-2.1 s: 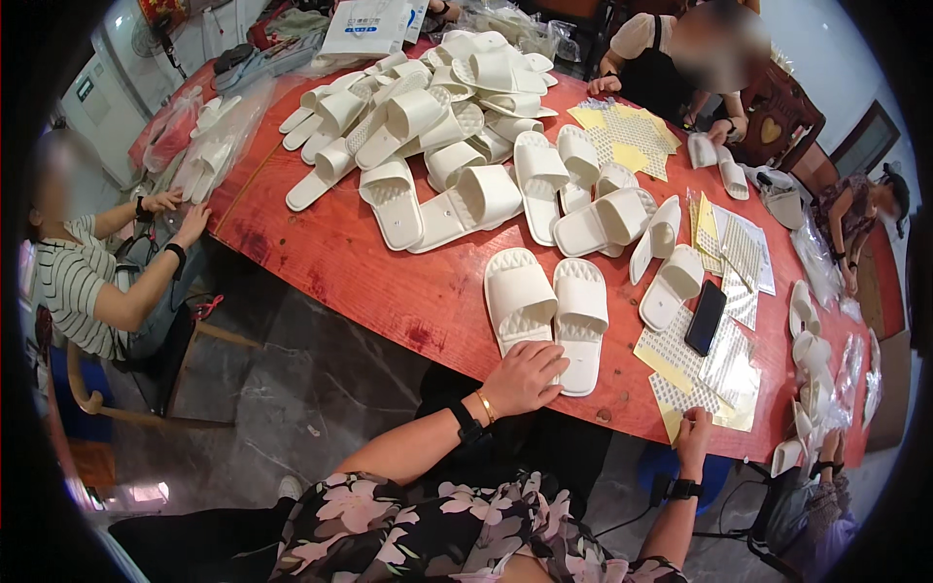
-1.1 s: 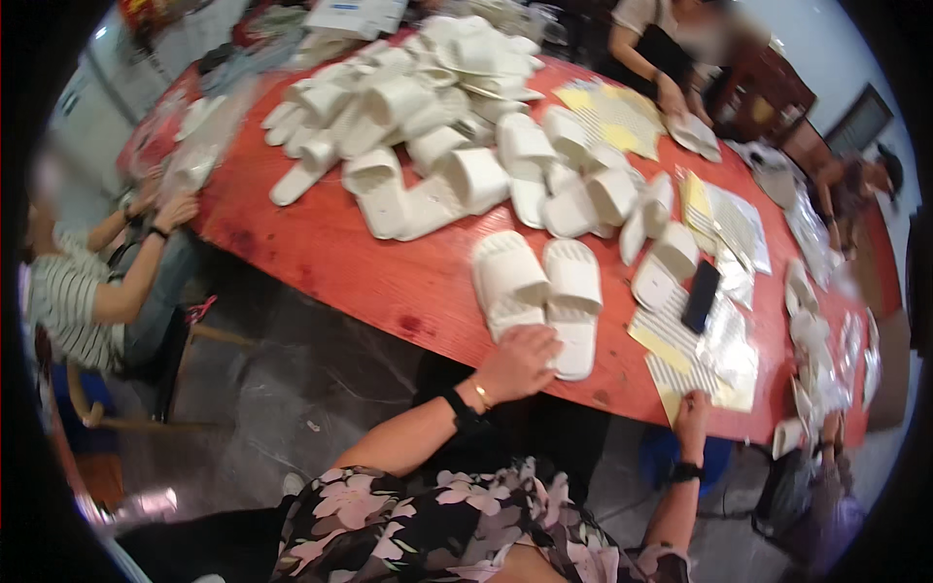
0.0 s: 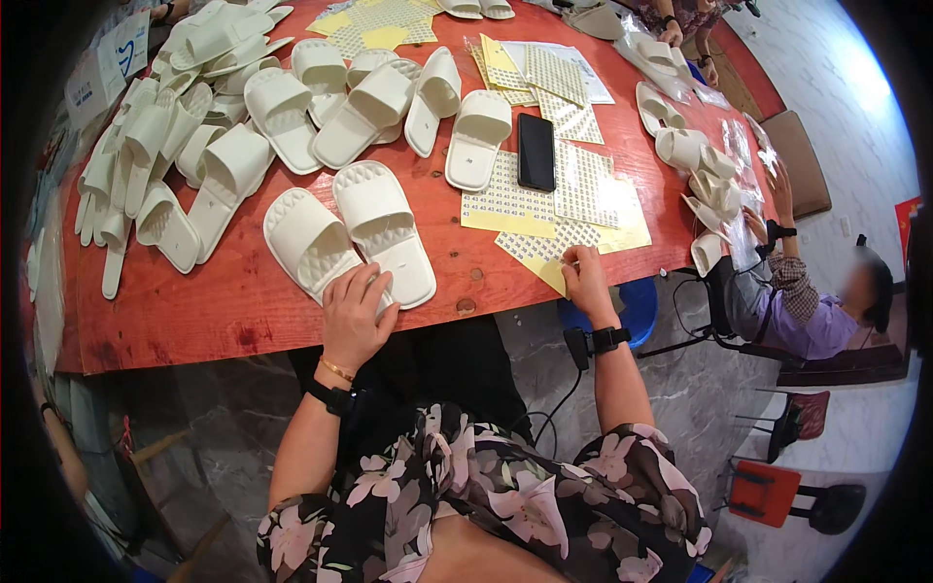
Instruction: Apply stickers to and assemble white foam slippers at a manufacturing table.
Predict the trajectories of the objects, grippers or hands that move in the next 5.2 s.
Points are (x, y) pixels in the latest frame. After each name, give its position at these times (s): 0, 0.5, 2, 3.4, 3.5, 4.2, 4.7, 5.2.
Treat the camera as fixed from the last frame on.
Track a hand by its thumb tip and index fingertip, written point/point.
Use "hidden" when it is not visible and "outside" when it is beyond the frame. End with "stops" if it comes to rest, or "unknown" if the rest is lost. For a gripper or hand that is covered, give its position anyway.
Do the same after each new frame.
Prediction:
white foam slipper: (383, 233) (383, 233) (383, 233) (395, 246) (396, 247) (398, 246) (397, 246) (387, 252)
left hand: (393, 306)/(386, 276) (398, 305)/(389, 276) (406, 285)/(400, 254) (399, 303)/(390, 272) (400, 304)/(391, 273) unknown
right hand: (566, 267)/(566, 259) (558, 266)/(564, 256) (428, 268)/(423, 250) (437, 277)/(439, 274) (439, 275)/(438, 269) (435, 282)/(436, 278) (464, 260)/(464, 257) (474, 253)/(481, 256)

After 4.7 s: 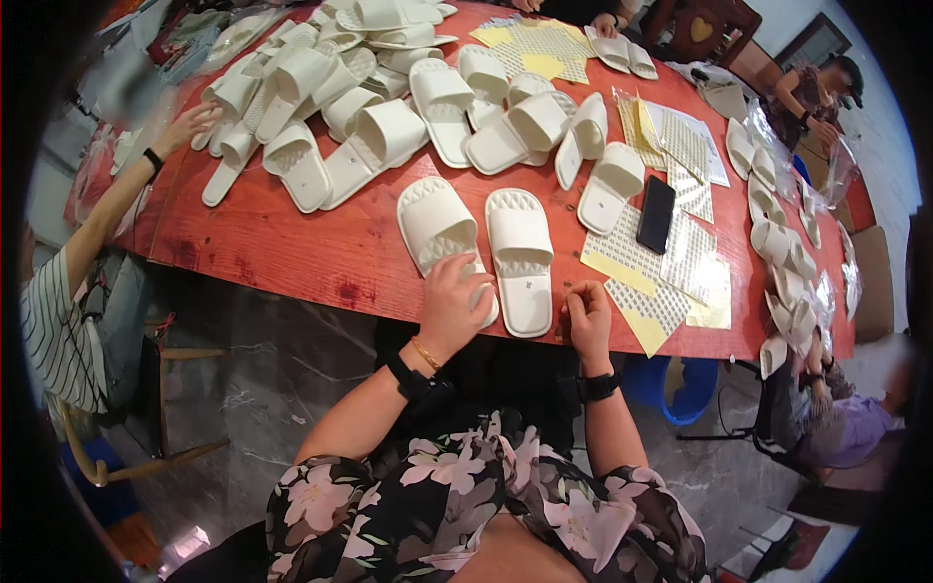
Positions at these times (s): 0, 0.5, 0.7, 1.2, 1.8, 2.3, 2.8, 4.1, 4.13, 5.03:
white foam slipper: (443, 242) (442, 240) (413, 228) (317, 76) (334, 92) stops
white foam slipper: (520, 261) (509, 263) (474, 267) (369, 87) (386, 94) stops
white foam slipper: (582, 140) (582, 140) (582, 140) (582, 140) (582, 140) (582, 140) (585, 139) (499, 219) (496, 228) (542, 219)
white foam slipper: (611, 187) (611, 187) (611, 187) (611, 187) (611, 187) (611, 187) (627, 163) (550, 203) (557, 212) (581, 225)
left hand: (494, 296)/(491, 278) (517, 277)/(487, 247) (470, 280)/(438, 248) (371, 141)/(360, 111) (435, 284)/(431, 262) (443, 285)/(438, 264) (445, 283)/(440, 262) (456, 285)/(430, 243) (462, 287)/(436, 244) (537, 237)/(526, 212)
right hand: (571, 293)/(572, 291) (582, 290)/(587, 294) (576, 295)/(581, 300) (569, 294)/(571, 293) (603, 210)/(604, 207) (598, 155)/(607, 176) (595, 137)/(594, 148) (632, 233)/(590, 189) (629, 231)/(592, 191) (539, 276)/(591, 229)

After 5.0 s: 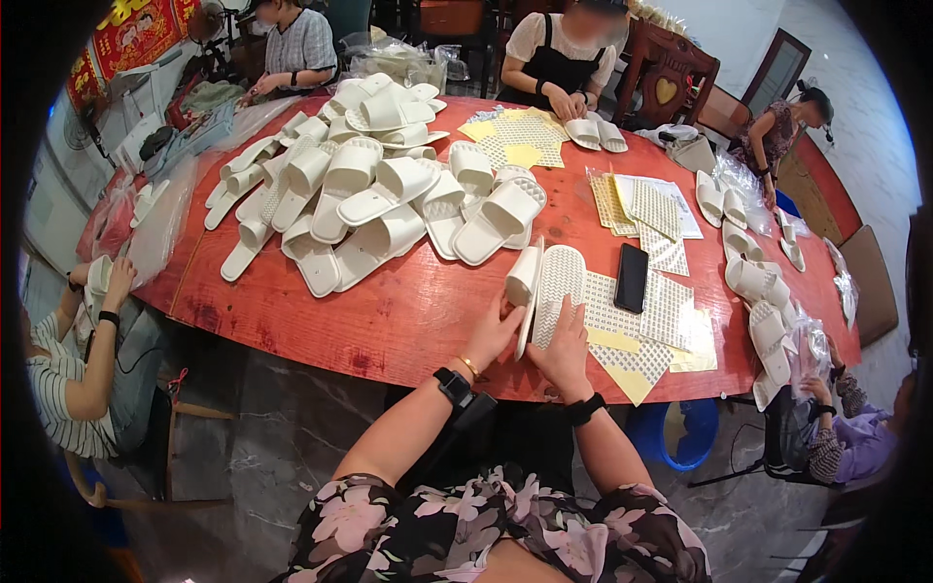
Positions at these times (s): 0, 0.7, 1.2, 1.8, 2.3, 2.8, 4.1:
white foam slipper: (525, 293) (464, 288) (452, 297) (457, 324) stops
white foam slipper: (558, 294) (494, 309) (517, 328) (509, 324) stops
left hand: (523, 309)/(513, 289) (474, 355)/(457, 309) (466, 358)/(451, 319) (480, 391)/(473, 358) (452, 375)/(450, 359) (472, 376)/(471, 361) (453, 368)/(445, 329)
right hand: (529, 345)/(571, 298) (521, 346)/(533, 303) (525, 345)/(549, 309) (518, 349)/(541, 304) (525, 361)/(530, 360) (491, 369)/(484, 370) (471, 369)/(468, 361)

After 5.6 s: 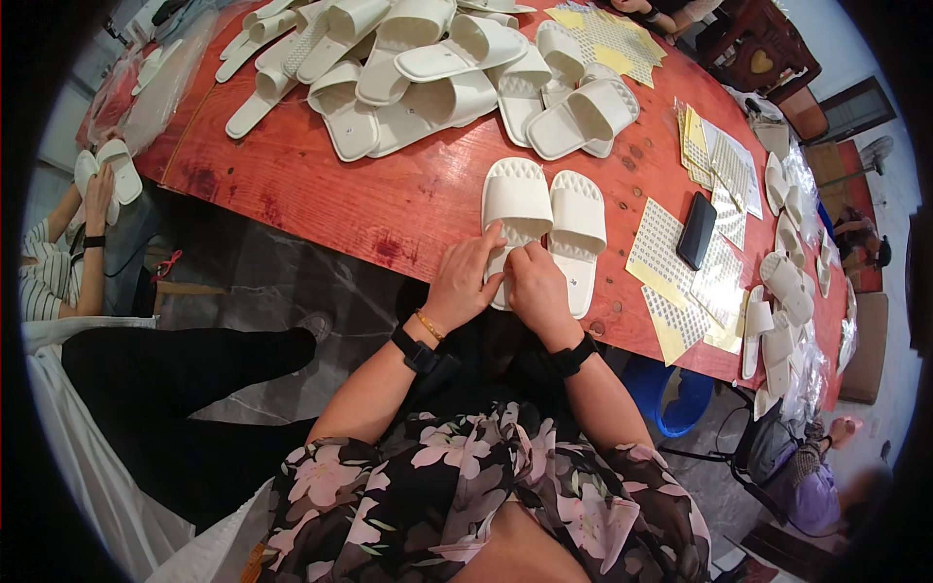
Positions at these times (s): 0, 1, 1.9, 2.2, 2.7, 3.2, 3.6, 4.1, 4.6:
left hand: (498, 275)/(498, 222) (500, 276)/(501, 223) (542, 316)/(566, 294) (539, 314)/(567, 293) (545, 326)/(571, 298) stops
right hand: (511, 271)/(514, 266) (524, 280)/(522, 271) (576, 285)/(580, 270) (588, 279)/(597, 266) (583, 290)/(587, 286) (581, 287)/(584, 281) (581, 287)/(585, 281) (578, 295)/(581, 283) (579, 297)/(580, 287)

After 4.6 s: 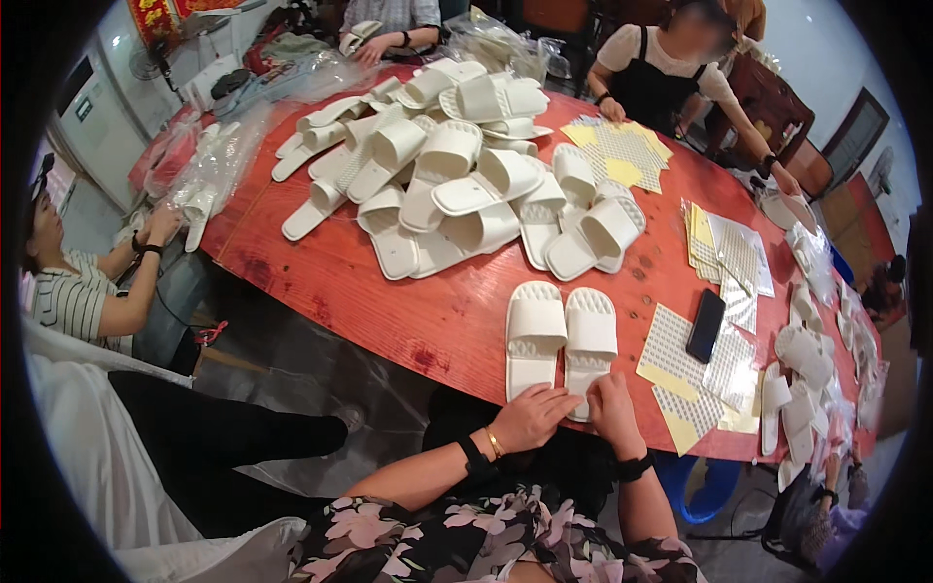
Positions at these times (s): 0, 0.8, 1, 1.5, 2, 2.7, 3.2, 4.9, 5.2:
right hand: (593, 397)/(594, 388) (591, 394)/(591, 384) (592, 395)/(591, 385) (590, 397)/(590, 387) (594, 392)/(597, 378) (586, 389)/(591, 382) (595, 394)/(594, 393) (568, 400)/(572, 397) (557, 409)/(564, 391)

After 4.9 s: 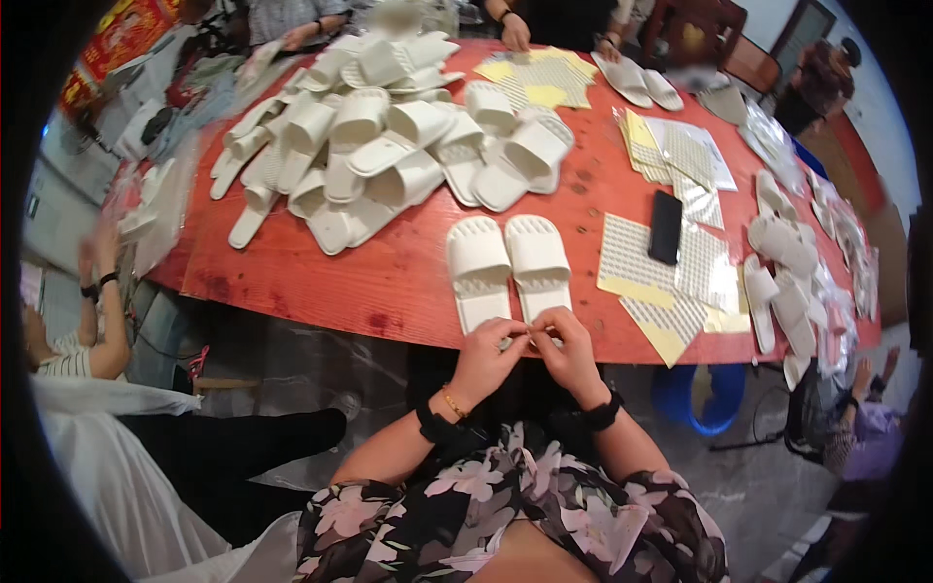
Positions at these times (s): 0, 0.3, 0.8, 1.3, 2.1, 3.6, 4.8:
left hand: (525, 341)/(527, 333) (533, 352)/(538, 346) (555, 374)/(565, 352) (473, 317)/(480, 303) (484, 317)/(486, 306) (471, 320)/(468, 314) (473, 319)/(473, 307)
right hand: (536, 337)/(538, 333) (529, 348)/(532, 329) (619, 358)/(614, 351) (761, 386)/(761, 382) (752, 372)/(749, 373) (709, 285)/(708, 279) (654, 296)/(657, 288)

